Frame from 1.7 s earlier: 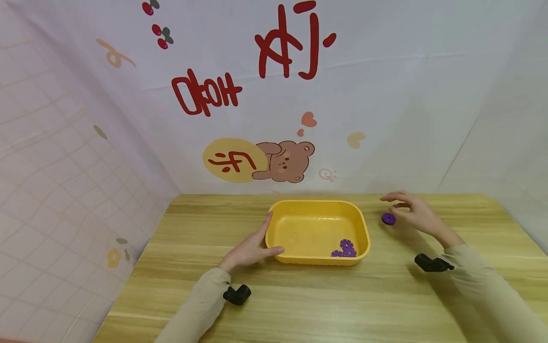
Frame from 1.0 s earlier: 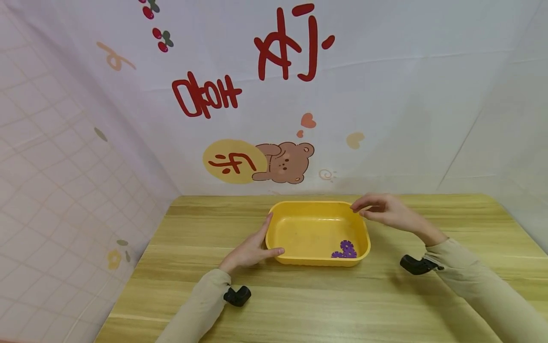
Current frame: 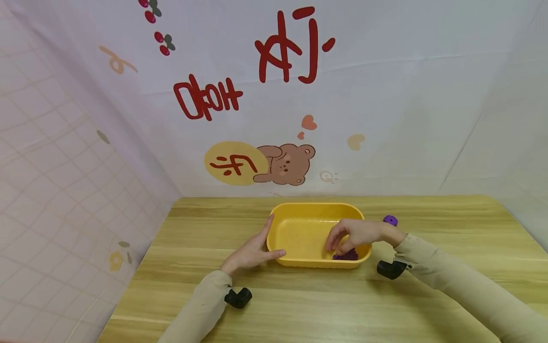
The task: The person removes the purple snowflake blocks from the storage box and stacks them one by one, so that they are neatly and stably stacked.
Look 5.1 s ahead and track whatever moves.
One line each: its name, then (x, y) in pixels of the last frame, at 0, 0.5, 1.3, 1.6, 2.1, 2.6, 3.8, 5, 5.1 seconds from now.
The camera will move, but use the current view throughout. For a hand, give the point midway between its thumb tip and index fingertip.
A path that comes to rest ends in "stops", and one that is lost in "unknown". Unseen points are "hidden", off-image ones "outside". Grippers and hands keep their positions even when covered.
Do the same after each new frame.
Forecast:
purple snowflake block: (338, 257) (335, 257) hidden hidden hidden hidden (322, 256) (348, 221) (352, 219)
right hand: (334, 254) (334, 261) (330, 263) (328, 262) (329, 262) (329, 262) (323, 261) (348, 225) (351, 223)

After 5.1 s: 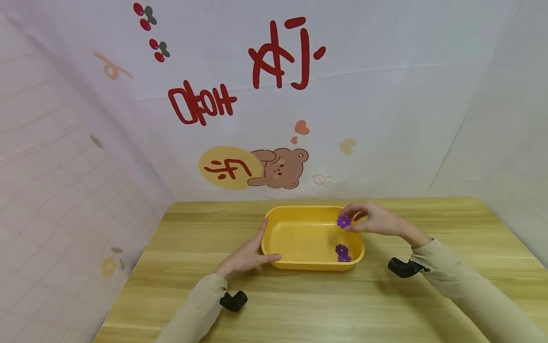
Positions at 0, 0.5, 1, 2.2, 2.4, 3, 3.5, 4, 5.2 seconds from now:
purple snowflake block: (344, 221) (360, 216) (373, 215) (383, 220) stops
right hand: (343, 226) (360, 218) (374, 217) (385, 221) (385, 221) (385, 216) (365, 220) (340, 241) (328, 252)

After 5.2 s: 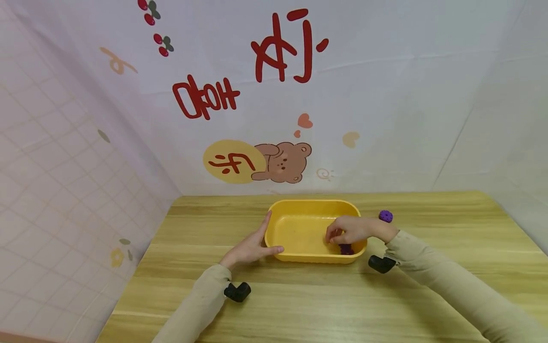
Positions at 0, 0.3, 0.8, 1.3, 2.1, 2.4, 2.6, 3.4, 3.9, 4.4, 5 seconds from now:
purple snowflake block: (343, 245) (339, 242) (330, 237) (327, 235) (317, 239) (315, 236) (315, 231) (333, 220) (353, 213) (372, 212) (385, 212)
right hand: (331, 244) (329, 241) (323, 235) (325, 237) (316, 244) (314, 241) (314, 236) (332, 224) (352, 216) (370, 214) (384, 212)

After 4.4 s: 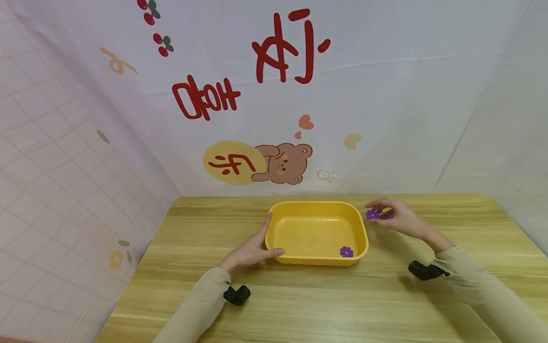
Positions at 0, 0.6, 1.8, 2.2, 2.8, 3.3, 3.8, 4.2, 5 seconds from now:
purple snowflake block: (373, 214) (387, 214) stops
right hand: (371, 216) (385, 215) (387, 218) (387, 217) (379, 215) (358, 220) (340, 230) (332, 243) (328, 250)

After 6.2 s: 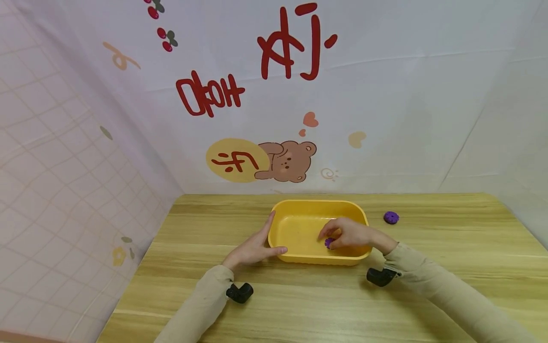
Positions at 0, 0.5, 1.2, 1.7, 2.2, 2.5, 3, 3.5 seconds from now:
purple snowflake block: (330, 243) (327, 247) (321, 243) (325, 233) (346, 221) (362, 217) (388, 211) (393, 214)
right hand: (326, 246) (323, 252) (318, 251) (322, 238) (344, 225) (361, 221) (386, 213) (394, 215)

